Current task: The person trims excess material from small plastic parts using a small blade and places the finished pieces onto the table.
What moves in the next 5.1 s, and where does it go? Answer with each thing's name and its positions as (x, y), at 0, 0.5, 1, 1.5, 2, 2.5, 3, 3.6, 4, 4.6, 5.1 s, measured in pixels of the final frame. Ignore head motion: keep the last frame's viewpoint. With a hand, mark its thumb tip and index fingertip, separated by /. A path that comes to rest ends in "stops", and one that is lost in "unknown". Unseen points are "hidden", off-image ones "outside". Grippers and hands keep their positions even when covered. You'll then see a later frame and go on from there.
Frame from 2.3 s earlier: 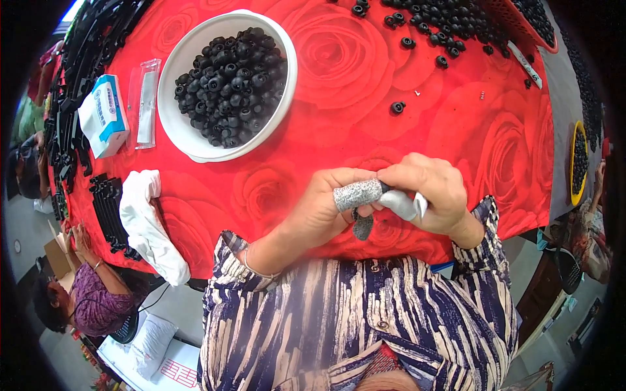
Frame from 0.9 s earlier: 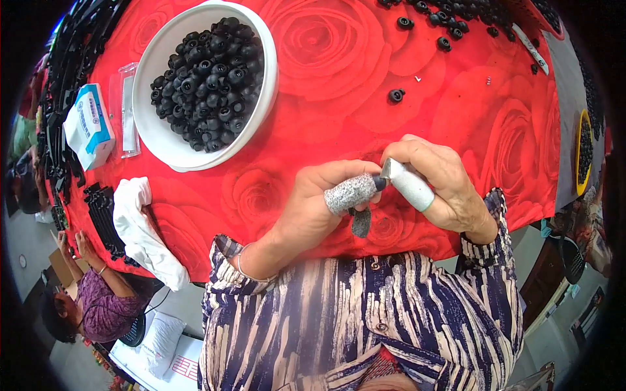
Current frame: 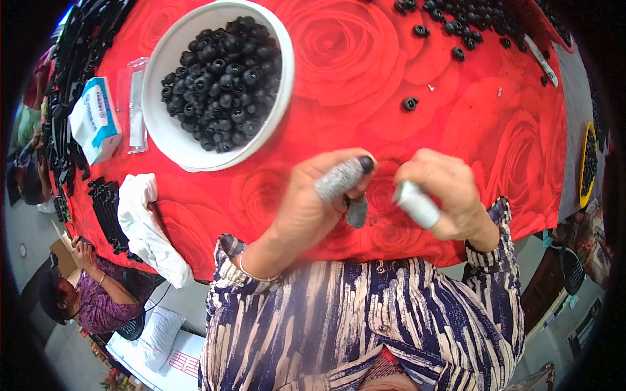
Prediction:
small metal blade with wrapped handle: (399, 193) (418, 214) (405, 172) (394, 176) (394, 178) (417, 182) (408, 220) (430, 212) (466, 168) (435, 164) (427, 208)
small black plastic part: (366, 164) (387, 187) (385, 186) (389, 190) (388, 191) (365, 163) (385, 183) hidden hidden hidden hidden
small black plastic part: (410, 104) (410, 104) (410, 104) (410, 104) (410, 104) (410, 104) (410, 104) (410, 104) (410, 104) (406, 140) (402, 194)
left hand: (353, 171)/(372, 160) (374, 188)/(390, 175) (367, 190)/(388, 179) (370, 192)/(388, 178) (372, 191)/(389, 182) (353, 163)/(373, 165) (374, 184)/(388, 181) (262, 142)/(245, 121) (381, 116)/(376, 90) (392, 130)/(401, 129) (392, 192)/(401, 185)
right hand: (399, 205)/(399, 186) (388, 201)/(394, 179) (412, 187)/(399, 167) (403, 184)/(397, 174) (401, 188)/(396, 174) (400, 203)/(400, 176) (391, 199)/(396, 183) (401, 180)/(421, 183) (436, 140)/(457, 141) (406, 157)/(426, 139) (393, 209)/(399, 182)

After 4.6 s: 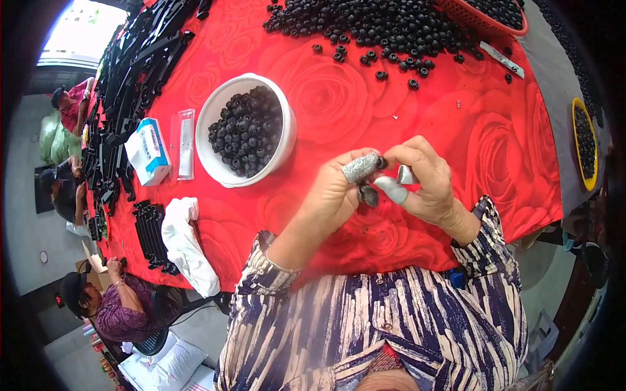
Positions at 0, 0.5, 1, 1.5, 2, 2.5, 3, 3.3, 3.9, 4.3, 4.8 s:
small metal blade with wrapped handle: (404, 175) (401, 211) (405, 225) (409, 233) (382, 180) (380, 183) (380, 185) (379, 186) (397, 185) (397, 217) (422, 138)
small black plastic part: (381, 162) (381, 204) (379, 199) (380, 197) (374, 192) (375, 193) (375, 193) (374, 193) (370, 188) (376, 196) hidden
left hand: (367, 156)/(377, 154) (371, 201)/(381, 198) (366, 201)/(382, 192) (366, 204)/(380, 189) (360, 199)/(373, 184) (359, 199)/(373, 182) (358, 200)/(372, 183) (359, 199)/(371, 183) (356, 191)/(371, 183) (367, 197)/(382, 191) (258, 162)/(246, 149)
right hand: (383, 175)/(390, 156) (375, 217)/(373, 192) (380, 211)/(378, 189) (388, 218)/(387, 195) (393, 188)/(384, 173) (387, 191)/(384, 179) (388, 193)/(384, 180) (387, 196)/(382, 180) (389, 203)/(382, 182) (381, 207)/(378, 184) (416, 136)/(412, 110)

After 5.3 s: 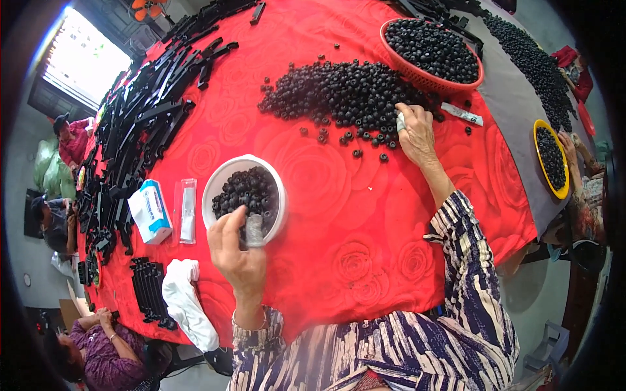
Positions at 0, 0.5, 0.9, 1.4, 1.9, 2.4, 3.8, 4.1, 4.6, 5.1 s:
small metal blade with wrapped handle: (400, 121) (363, 172) (381, 204) (412, 193) (404, 230) (393, 255) (365, 250) (365, 251) (367, 252) (378, 248)
small black plastic part: hidden hidden hidden (345, 242) (365, 240) (365, 259) (360, 260) (361, 261) (361, 260) (351, 255)
handful of black plastic parts: (411, 109) (355, 169) (345, 216) stops
left hand: (254, 224)/(243, 210) (336, 250)/(334, 236) (335, 250)/(334, 237) (348, 248)/(345, 235) (360, 246)/(361, 239) (356, 263)/(366, 267) (356, 268)/(362, 254) (356, 268)/(361, 254) (352, 265)/(361, 253) (343, 260)/(351, 250)
right hand: (402, 127)/(397, 107) (370, 172)/(361, 150) (372, 205)/(358, 186) (397, 196)/(387, 193) (380, 235)/(373, 222) (367, 269)/(361, 254) (375, 253)/(368, 245) (374, 257)/(368, 247) (373, 260)/(369, 249) (378, 259)/(373, 250)

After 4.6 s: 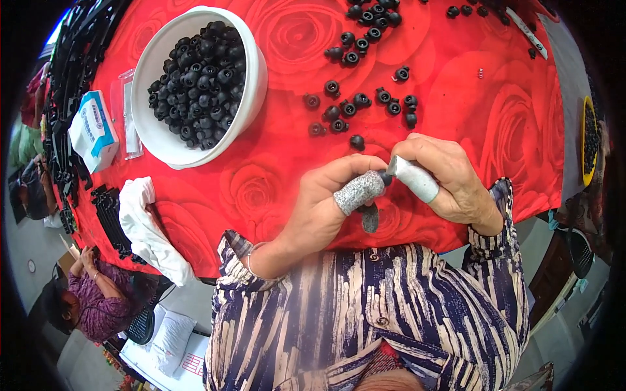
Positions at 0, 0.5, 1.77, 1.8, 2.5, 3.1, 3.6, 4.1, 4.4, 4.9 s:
small metal blade with wrapped handle: (393, 165) (414, 164) (393, 163) (393, 164) (414, 212) (419, 204) (413, 194) (429, 180) (430, 172) (416, 181)
small black plastic part: (385, 178) (369, 166) (386, 176) (386, 175) (384, 175) hidden hidden hidden hidden hidden
small black plastic part: (357, 143) (357, 143) (357, 143) (357, 143) (357, 143) (357, 143) (360, 136) (374, 154) (384, 170) (384, 167)
left hand: (371, 184)/(385, 166) (356, 173)/(370, 157) (370, 177)/(385, 161) (370, 177)/(384, 161) (368, 176)/(385, 164) (187, 128)/(158, 114) (353, 151)/(357, 129) (374, 170)/(371, 144) (375, 183)/(377, 158) (375, 165)/(394, 161)
right hand: (401, 180)/(397, 160) (411, 181)/(405, 166) (402, 177)/(398, 160) (402, 178)/(397, 161) (392, 192)/(389, 165) (395, 181)/(408, 168) (396, 178)/(405, 160) (400, 174)/(406, 152) (397, 181)/(391, 153) (389, 185)/(387, 157)

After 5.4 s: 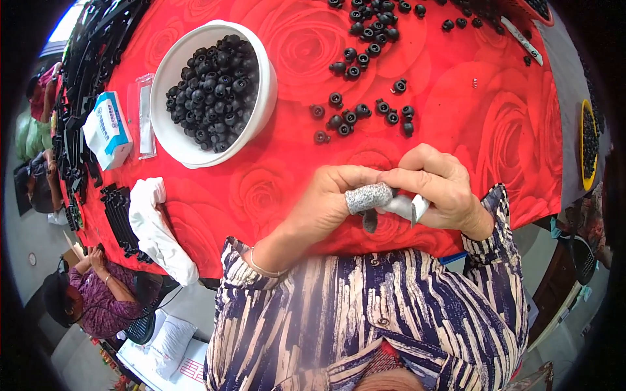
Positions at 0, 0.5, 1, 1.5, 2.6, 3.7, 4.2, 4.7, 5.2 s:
small metal blade with wrapped handle: (418, 208) (420, 228) (396, 163) (391, 169) (397, 195) (390, 166) (411, 174) (408, 215) (395, 165)
small black plastic part: (392, 191) (391, 190) (382, 177) (383, 179) (374, 169) (382, 175) (376, 171) (387, 181) (386, 178)
left hand: (382, 190)/(393, 186) (382, 192)/(394, 184) (377, 190)/(386, 170) (376, 190)/(385, 169) (369, 178)/(377, 162) (375, 185)/(383, 167) (364, 179)/(379, 160) (376, 183)/(390, 170) (377, 184)/(388, 170)
right hand: (392, 204)/(386, 175) (406, 210)/(402, 187) (405, 184)/(393, 154) (400, 179)/(394, 160) (399, 208)/(394, 191) (398, 181)/(396, 158) (398, 193)/(394, 166) (393, 198)/(394, 177) (403, 181)/(398, 154)

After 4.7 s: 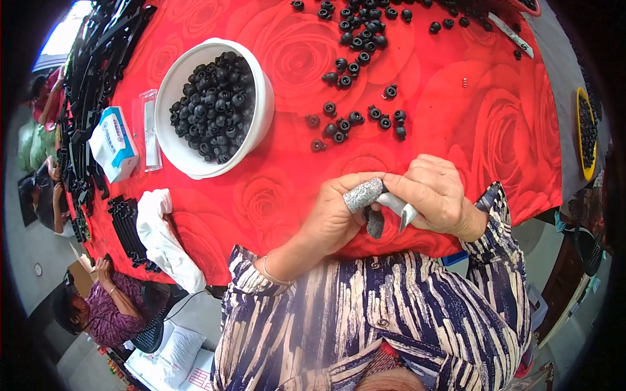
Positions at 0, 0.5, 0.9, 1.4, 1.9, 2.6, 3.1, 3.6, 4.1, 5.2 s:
small metal blade with wrapped handle: (406, 216) (391, 168) (387, 169) (386, 174) (404, 182) (420, 233) (393, 177) stops
left hand: (373, 187)/(386, 174) (373, 188)/(384, 173) (368, 185)/(380, 169) (368, 189)/(378, 172) (369, 188)/(382, 174) (383, 201)/(394, 189) (378, 200)/(387, 181) (378, 197)/(386, 183) stops
right hand: (391, 201)/(390, 180) (399, 183)/(393, 158) (398, 178)/(391, 159) (395, 186)/(392, 165) (393, 194)/(389, 164) (402, 208)/(402, 192) (405, 184)/(394, 163) (402, 184)/(394, 169) (399, 189)/(394, 171) (403, 185)/(390, 165)

